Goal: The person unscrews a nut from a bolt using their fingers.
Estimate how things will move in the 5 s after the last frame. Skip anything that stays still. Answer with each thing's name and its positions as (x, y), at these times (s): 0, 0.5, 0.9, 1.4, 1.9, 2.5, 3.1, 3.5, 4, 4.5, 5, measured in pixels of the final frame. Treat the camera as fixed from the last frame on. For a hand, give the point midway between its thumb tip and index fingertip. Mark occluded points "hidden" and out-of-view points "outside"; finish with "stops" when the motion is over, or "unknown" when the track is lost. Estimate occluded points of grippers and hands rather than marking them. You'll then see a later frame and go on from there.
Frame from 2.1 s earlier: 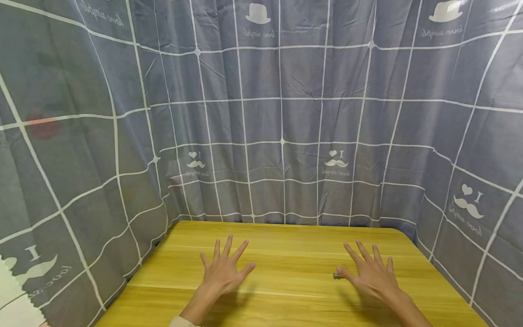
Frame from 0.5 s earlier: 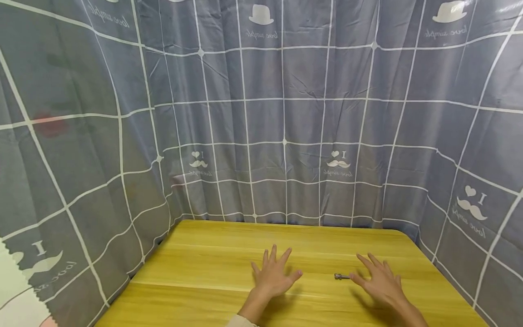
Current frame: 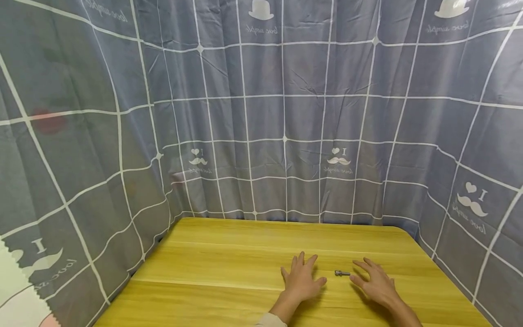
metal bolt: (342, 273) (342, 273) (344, 274) (342, 275) (330, 261) (306, 246) (289, 238) (289, 234) (290, 233) (288, 234) (287, 236)
small metal nut: (340, 273) (340, 273) (341, 274) (339, 274) (327, 260) (303, 246) (286, 238) stops
left hand: (320, 268) (334, 276) (338, 277) (337, 275) (324, 261) (300, 247) (283, 237) stops
right hand: (349, 269) (348, 273) (347, 275) (345, 276) (335, 263) (311, 248) (293, 240) (291, 234) (286, 233) stops

